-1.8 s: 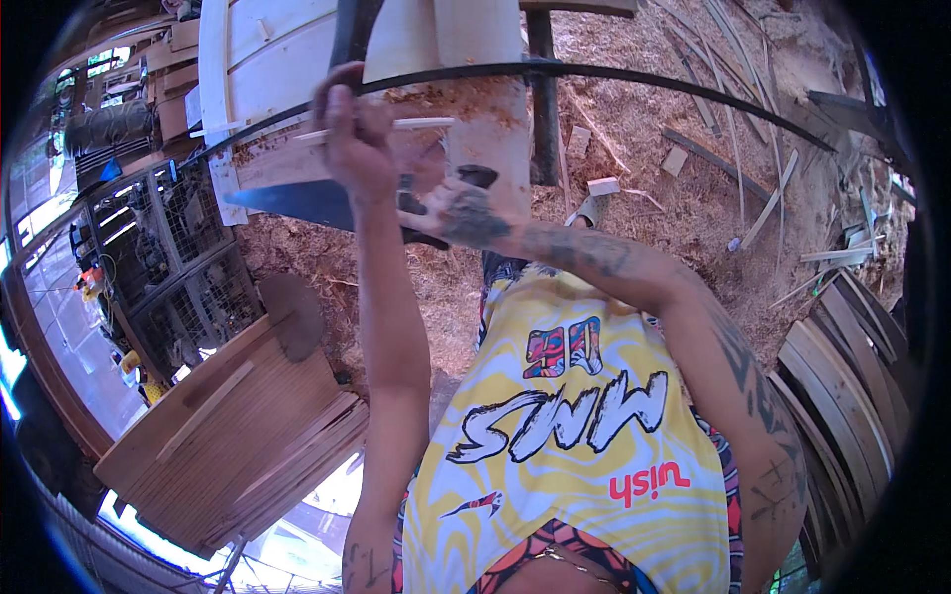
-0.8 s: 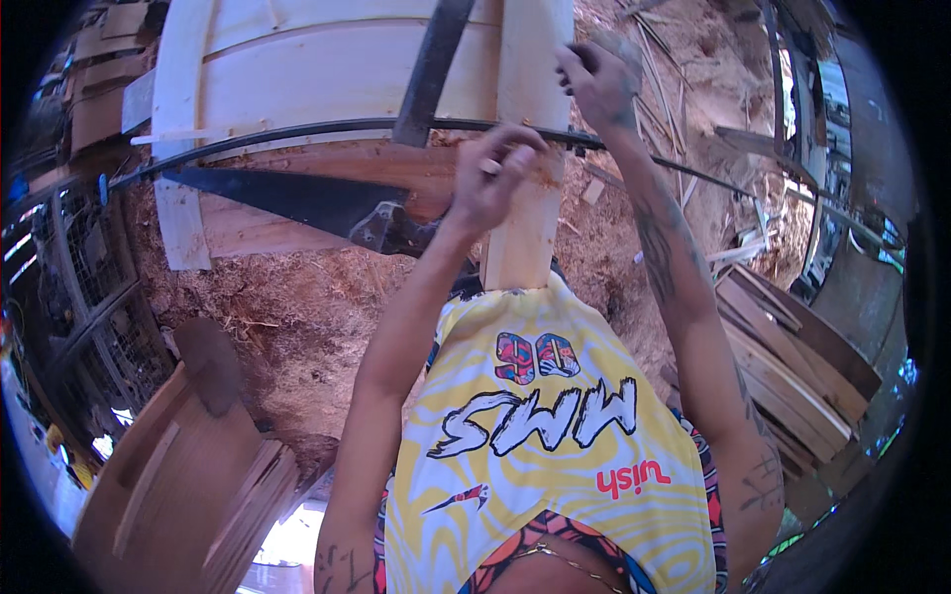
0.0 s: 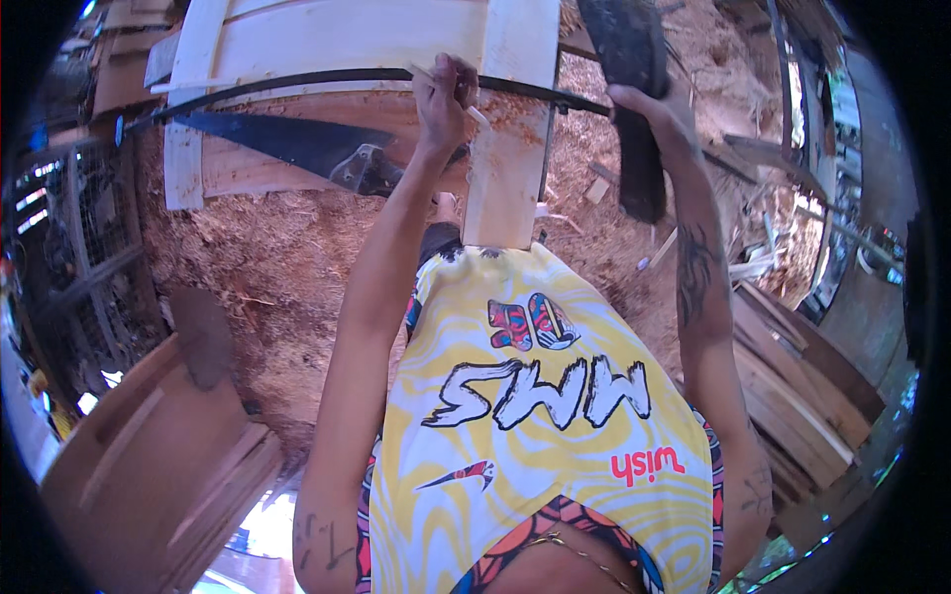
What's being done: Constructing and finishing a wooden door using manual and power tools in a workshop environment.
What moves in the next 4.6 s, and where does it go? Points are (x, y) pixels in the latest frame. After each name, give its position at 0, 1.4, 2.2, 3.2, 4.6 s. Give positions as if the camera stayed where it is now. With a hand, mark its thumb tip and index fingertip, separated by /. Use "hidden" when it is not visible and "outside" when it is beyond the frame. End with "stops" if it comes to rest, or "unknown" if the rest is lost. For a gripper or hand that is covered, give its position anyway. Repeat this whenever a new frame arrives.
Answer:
dark wooden club mallet: (632, 82) (730, 205) (625, 107) (581, 161) (609, 79)
short pale wooden peg: (449, 94) (484, 92) hidden hidden (497, 122)
left hand: (433, 60)/(466, 85) (488, 53)/(492, 87) (501, 115)/(489, 121) (487, 100)/(485, 85) (556, 161)/(561, 155)
right hand: (610, 88)/(617, 81) (686, 262)/(703, 200) (645, 271)/(683, 205) (619, 242)/(624, 212) (629, 190)/(637, 171)

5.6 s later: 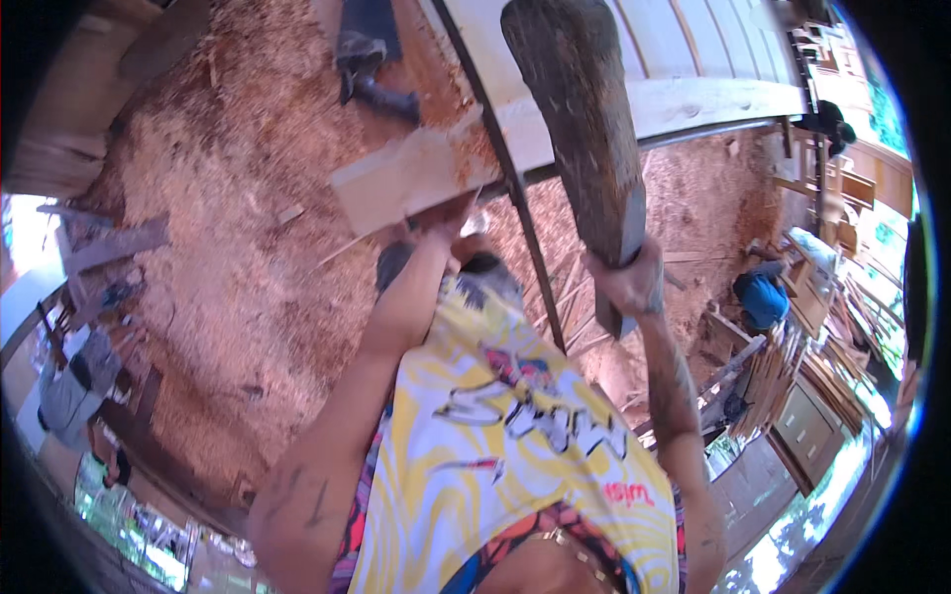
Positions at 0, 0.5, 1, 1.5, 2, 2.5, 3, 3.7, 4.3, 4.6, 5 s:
hand saw with dark blade: (367, 37) (367, 37) (367, 37) (367, 37) (363, 26) (388, 157) (455, 227) (424, 142) (426, 148) (438, 159) (451, 174)
dark wooden club mallet: (587, 134) (554, 119) (584, 89) (574, 50) (591, 107) stops
left hand: (427, 187)/(440, 165) (411, 174)/(426, 149) (425, 169)/(451, 145) (446, 262)/(460, 254) (332, 213)/(362, 236) (314, 205)/(322, 183) (451, 279)/(446, 233) (416, 178)/(408, 138) (423, 184)/(421, 144) (439, 208)/(435, 168) (428, 205)/(434, 181)
right hand: (580, 271)/(593, 253) (575, 258)/(592, 237) (577, 146)/(592, 141) (546, 82)/(554, 72) (391, 106)/(412, 76) (440, 267)/(441, 253) (480, 340)/(491, 329) (454, 258)/(460, 250) (458, 268)/(465, 260) (468, 290)/(476, 283) (469, 296)/(480, 290)

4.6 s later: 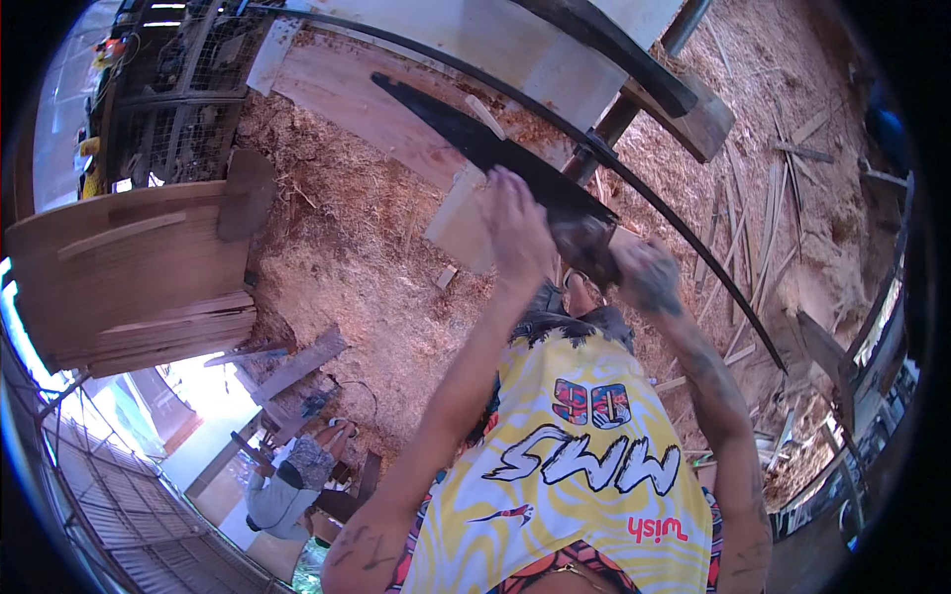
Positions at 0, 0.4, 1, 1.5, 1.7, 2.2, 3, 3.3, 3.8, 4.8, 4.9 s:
hand saw with dark blade: (505, 160) (523, 166) (364, 118) (312, 106) (301, 91) (301, 91) (301, 91) (301, 91) hidden hidden hidden
left hand: (537, 204)/(508, 170) (518, 207)/(510, 183) (428, 259)/(427, 248) (279, 253)/(274, 243) (258, 216)/(253, 204) (238, 194)/(241, 187) (212, 25)/(218, 17) outside outside outside outside
right hand: (612, 268)/(615, 258) (614, 275)/(621, 264) (463, 179)/(461, 156) (383, 86)/(388, 69) (351, 30)/(363, 25) (381, 2)/outside outside outside outside outside outside

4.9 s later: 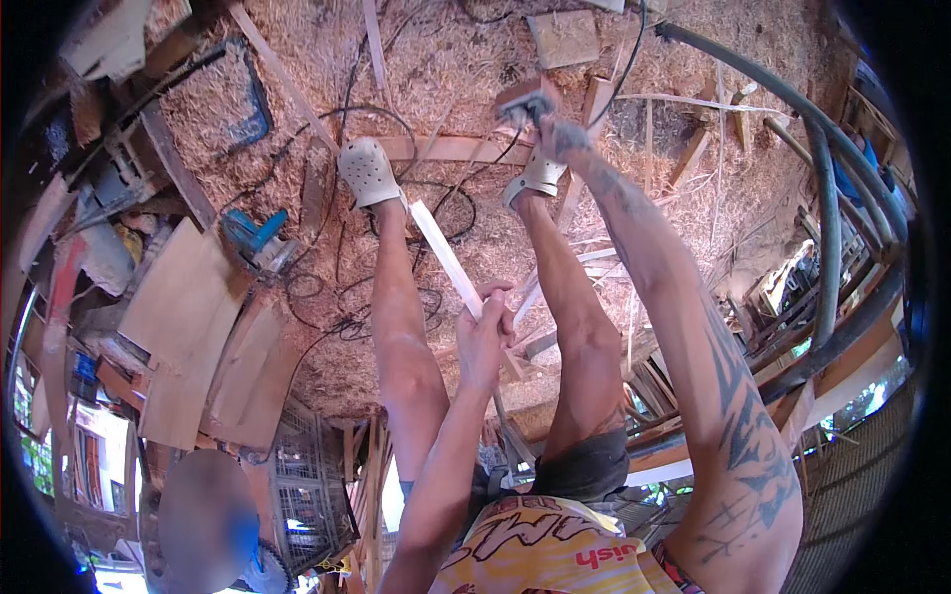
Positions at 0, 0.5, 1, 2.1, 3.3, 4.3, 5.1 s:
long pale wooden stick: (464, 287) (458, 291) (448, 282) (405, 272) (363, 338) (365, 397) (561, 366)
power socket on wooden block: (526, 104) (553, 112) (533, 96) stops
black power cord with plug: hidden hidden hidden (399, 181) (428, 235) (422, 303) (466, 317)
left hand: (498, 296)/(508, 293) (487, 289)/(497, 288) (474, 280)/(484, 276) (450, 278)/(461, 270) (349, 324)/(352, 313) (348, 385)/(343, 376) (559, 416)/(565, 374)
right hand: (535, 134)/(540, 129) (551, 160)/(558, 163) (654, 169)/(656, 172) (397, 181)/(399, 177) (536, 148)/(543, 123) (667, 114)/(670, 120) (502, 388)/(527, 358)

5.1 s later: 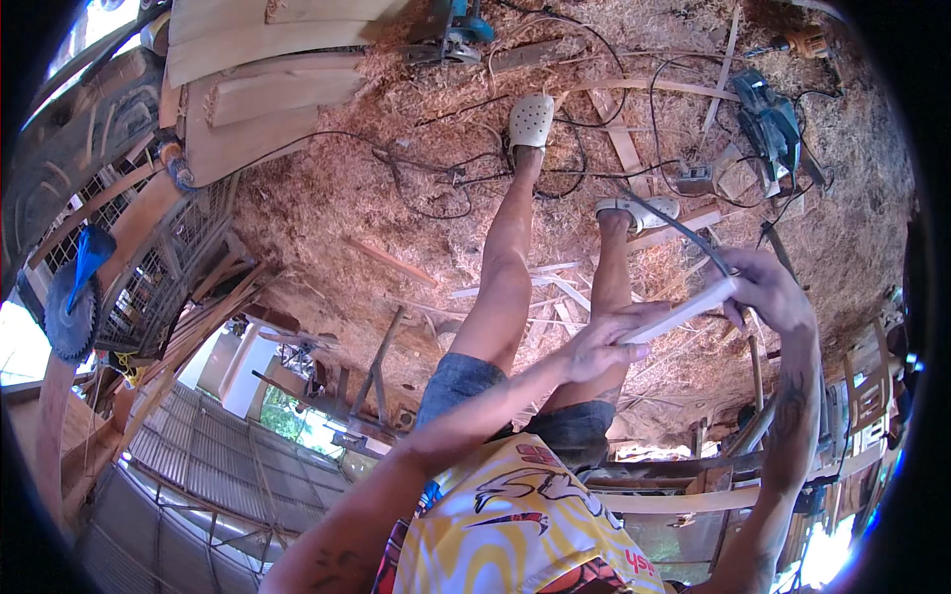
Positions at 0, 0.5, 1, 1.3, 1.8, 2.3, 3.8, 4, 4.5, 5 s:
long pale wooden stick: (676, 315) (584, 209) (702, 236) (653, 271) (478, 152) (689, 133) (685, 134) (684, 140) (678, 139) (659, 96)
power socket on wooden block: (692, 180) (692, 180) (692, 180) (692, 180) (692, 180) (692, 180) (679, 178) (677, 181) (671, 174) (671, 134)
black power cord with plug: (684, 230) (661, 267) (706, 259) (697, 211) (725, 245) (691, 165) (678, 159) (675, 161) (669, 155) (671, 124)
left hand: (646, 351)/(660, 326) (570, 227)/(572, 221) (697, 296)/(692, 297) (673, 303)/(675, 305) (499, 137)/(499, 143) (683, 154)/(678, 145) (673, 162)/(664, 148) (669, 162)/(661, 150) (662, 155)/(653, 146) (653, 125)/(650, 118)
right hand: (722, 278)/(712, 281) (847, 399)/(844, 382) (743, 249)/(742, 242) (688, 242)/(684, 235) (736, 232)/(725, 226) (678, 155)/(662, 155) (691, 182)/(685, 166) (688, 180)/(683, 164) (682, 176)/(674, 158) (729, 146)/(741, 142)

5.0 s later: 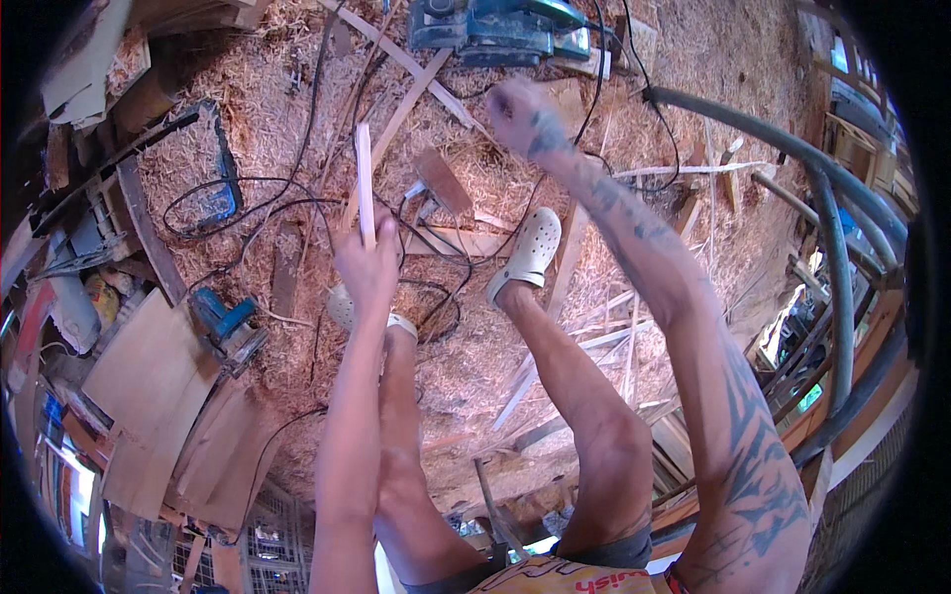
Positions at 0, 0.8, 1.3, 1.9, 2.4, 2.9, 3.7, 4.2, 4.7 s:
long pale wooden stick: (366, 193) (377, 493) (324, 551) (282, 563) outside hidden hidden hidden hidden
teal electric planer: (498, 30) (456, 187) outside outside outside (598, 593) (611, 587) (657, 585) (684, 580)
left hand: (395, 227)/(389, 218) (390, 496)/(382, 492) (352, 561)/(353, 557) (309, 563)/(304, 551) outside/(489, 593) (723, 513)/(713, 505) (758, 492)/(765, 473) (754, 492)/(759, 479) (753, 496)/(755, 485)
right hand: (491, 111)/(497, 84) (504, 184)/(481, 139) outside outside outside/(596, 591) (584, 585)/(590, 577) (591, 588)/(591, 582) (626, 593)/(634, 579) (653, 588)/(656, 576)

